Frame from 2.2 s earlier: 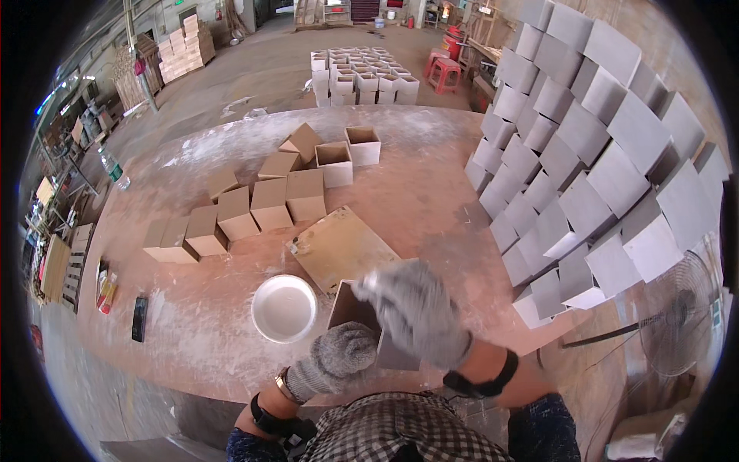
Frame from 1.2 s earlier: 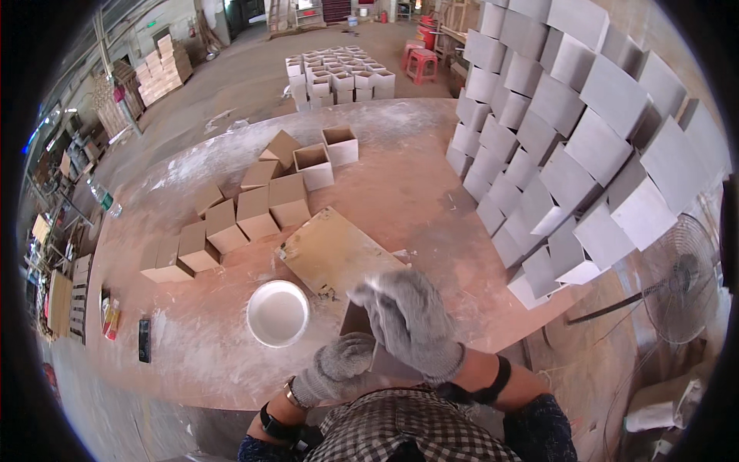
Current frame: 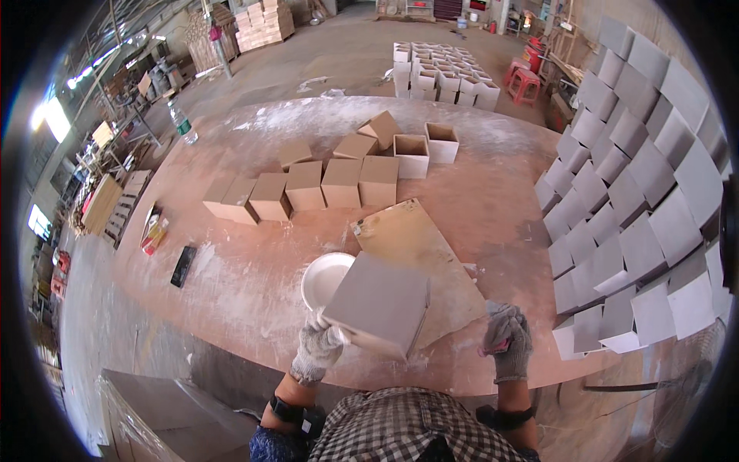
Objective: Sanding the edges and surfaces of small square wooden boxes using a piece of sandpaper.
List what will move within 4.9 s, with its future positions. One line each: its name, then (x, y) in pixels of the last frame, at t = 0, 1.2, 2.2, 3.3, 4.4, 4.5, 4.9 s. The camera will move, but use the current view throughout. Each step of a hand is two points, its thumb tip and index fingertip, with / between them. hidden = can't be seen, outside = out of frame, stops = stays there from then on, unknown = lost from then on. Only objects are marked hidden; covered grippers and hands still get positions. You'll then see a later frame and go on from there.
small open square wooden box: (379, 304) (432, 321) (422, 322) (419, 323) (411, 320) stops
crumpled grey and pink rag: (500, 329) (459, 340) (443, 344) (450, 337) (425, 353) (426, 348) (418, 332)
left hand: (343, 333)/(342, 317) (433, 346)/(430, 327) (425, 366)/(417, 352) (416, 369)/(416, 348) stops
right hand: (512, 324)/(508, 312) (452, 328)/(459, 321) (445, 360)/(443, 342) (446, 336)/(445, 326) (430, 334)/(427, 325) (428, 332)/(425, 324) (417, 324)/(418, 320)

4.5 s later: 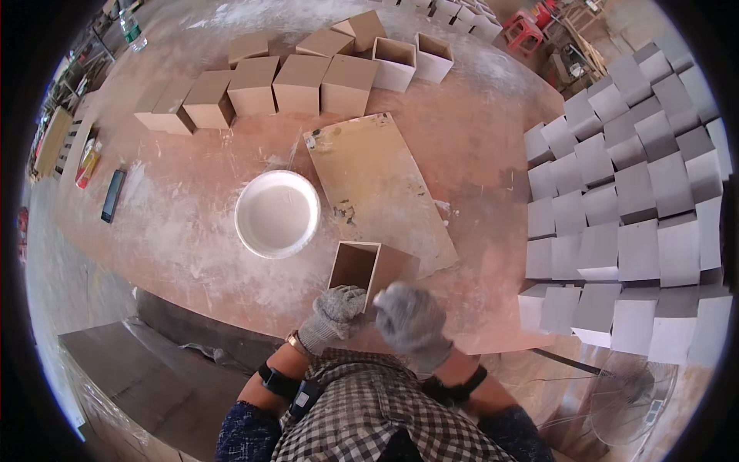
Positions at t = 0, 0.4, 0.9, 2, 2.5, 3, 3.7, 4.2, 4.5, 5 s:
small open square wooden box: (372, 274) (370, 272) (371, 278) (354, 274) stops
crumpled grey and pink rag: (386, 306) (379, 288) (398, 239) (445, 287) (475, 358) (467, 344) (458, 347) (461, 343) (452, 340) (451, 339)
left hand: (368, 319)/(373, 299) (366, 318)/(371, 299) (368, 323)/(375, 301) (330, 316)/(330, 288) (253, 399)/(252, 399) (243, 313)/(245, 310) (291, 155)/(294, 149) outside outside outside
right hand: (390, 286)/(388, 277) (379, 277)/(380, 273) (389, 254)/(392, 245) (444, 261)/(448, 254) (475, 345)/(481, 338) (463, 329)/(470, 323) (454, 334)/(459, 331) (459, 328)/(463, 329) (448, 323)/(452, 328) (448, 326)/(451, 324)

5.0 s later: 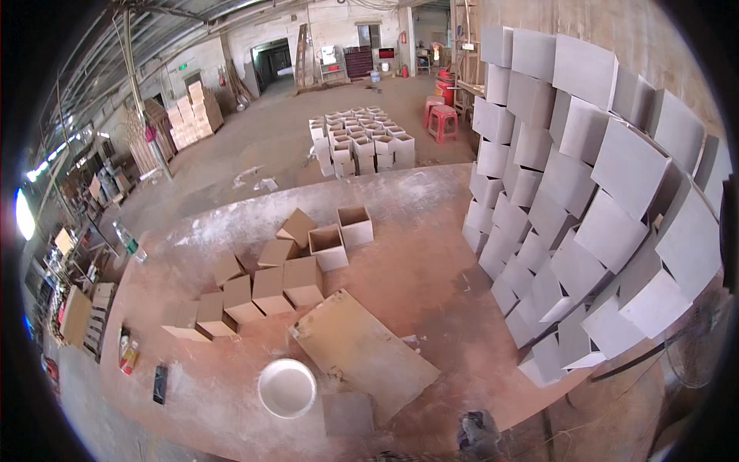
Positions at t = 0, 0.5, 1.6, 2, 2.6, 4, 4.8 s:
small open square wooden box: (348, 413) (348, 413) (348, 413) (353, 415) (359, 420) outside (307, 436)
crumpled grey and pink rag: (473, 430) (474, 418) (403, 411) (374, 414) (373, 384) (310, 377) (333, 423)
left hand: (295, 214)/(294, 211) (242, 305)/(243, 295) (349, 445)/(333, 428) (370, 446)/(366, 430) (376, 449)/(375, 434) outside (337, 461)/(334, 449)
right hand: (466, 421)/(468, 419) (465, 409)/(469, 406) (396, 406)/(398, 396) (373, 409)/(367, 402) (371, 397)/(371, 388) (305, 380)/(303, 378) (330, 426)/(325, 422)

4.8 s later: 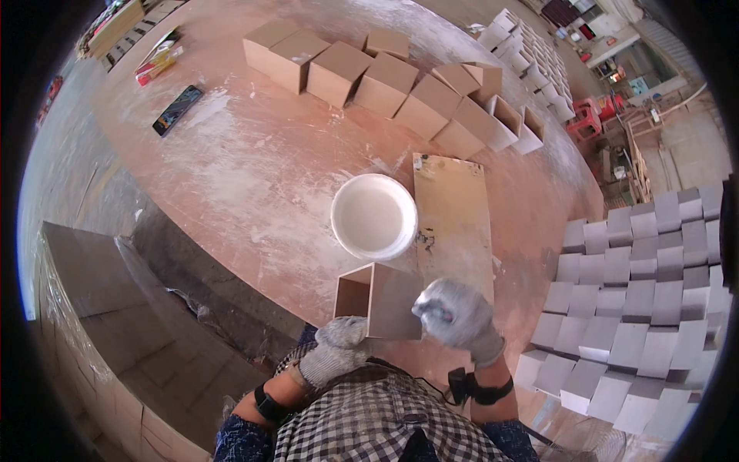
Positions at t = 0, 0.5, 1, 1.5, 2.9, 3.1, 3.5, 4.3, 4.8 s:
small open square wooden box: (380, 301) (425, 312) (424, 318) (415, 321) (420, 311) (413, 315) (344, 290) (312, 272) (315, 278)
crumpled grey and pink rag: (434, 310) (440, 348) (430, 351) (438, 320) (429, 333) (468, 318) (430, 277) (416, 240) (404, 243)
left hand: (380, 345)/(385, 329) (418, 355)/(418, 341) (410, 357)/(414, 345) (412, 363)/(417, 349) (395, 359)/(405, 343) (389, 354)/(393, 339) (330, 336)/(329, 319) (318, 317)/(309, 306) (321, 322)/(316, 310)
right hand: (428, 310)/(425, 301) (443, 331)/(446, 324) (434, 334)/(439, 327) (437, 318)/(441, 311) (427, 337)/(434, 326) (466, 306)/(474, 297) (422, 273)/(427, 254) (421, 227)/(415, 219) (397, 226)/(397, 222)

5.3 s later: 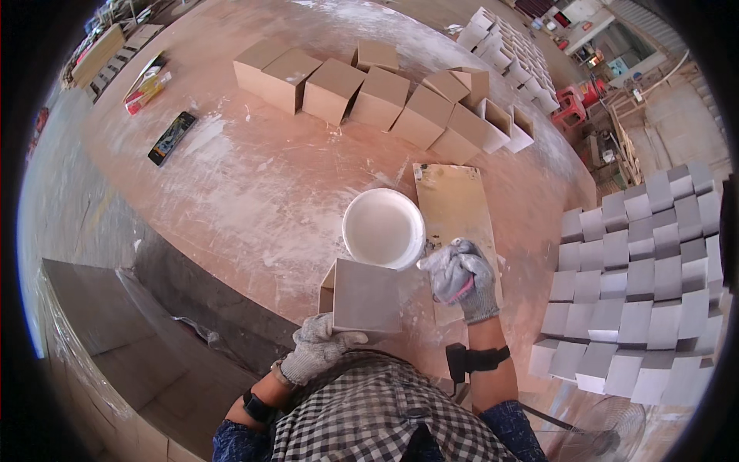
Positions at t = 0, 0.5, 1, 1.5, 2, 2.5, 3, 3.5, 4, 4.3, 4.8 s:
small open square wooden box: (363, 297) (409, 305) (461, 314) (476, 321) (475, 325) (468, 316) (470, 318) (475, 318) (474, 325) (472, 326) (465, 309)
crumpled grey and pink rag: (451, 274) (451, 314) (484, 350) (493, 350) (502, 324) (492, 322) (487, 347) (487, 343) (498, 305) (495, 301) (477, 374)
left hand: (366, 339)/(359, 325) (407, 351)/(410, 336) (453, 356)/(453, 344) (468, 356)/(470, 342) (466, 360)/(468, 346) (464, 348)/(460, 335) (461, 353)/(461, 337) (463, 360)/(462, 349) (465, 359)/(465, 348) (455, 358)/(464, 342) (444, 336)/(451, 323)
right hand: (465, 262)/(459, 249) (445, 318)/(449, 304) (482, 337)/(488, 328) (490, 339)/(495, 331) (494, 338)/(497, 329) (487, 328)/(493, 320) (485, 336)/(492, 329) (487, 327)/(494, 323) (492, 305)/(497, 308) (500, 284)/(499, 286) (468, 374)/(474, 361)

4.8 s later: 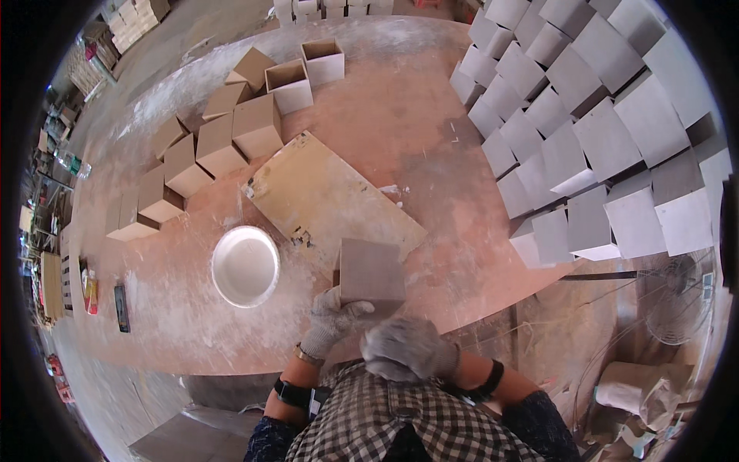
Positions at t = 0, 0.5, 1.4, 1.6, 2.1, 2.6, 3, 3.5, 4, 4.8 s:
small open square wooden box: (369, 274) (354, 275) (351, 284) (352, 285) (349, 284) (346, 286) (346, 286) (351, 249) (340, 250) (340, 250)
crumpled grey and pink rag: (387, 351) (392, 249) (392, 271) (403, 276) (388, 281) (380, 285) (391, 288) (435, 268) (390, 292) (385, 283)
left hand: (367, 313)/(366, 296) (360, 321)/(357, 301) (353, 326)/(355, 306) (353, 327)/(357, 308) (353, 324)/(356, 308) (346, 326)/(347, 310) (344, 325)/(344, 310) (338, 288)/(332, 272) (371, 298)/(376, 273) (375, 295)/(388, 264)
right hand: (377, 356)/(371, 342) (381, 243)/(389, 235) (381, 271)/(387, 251) (399, 273)/(408, 252) (385, 295)/(394, 263) (381, 292)/(393, 258) (390, 288)/(401, 255) (437, 271)/(464, 233) (423, 272)/(415, 239) (405, 273)/(404, 249)

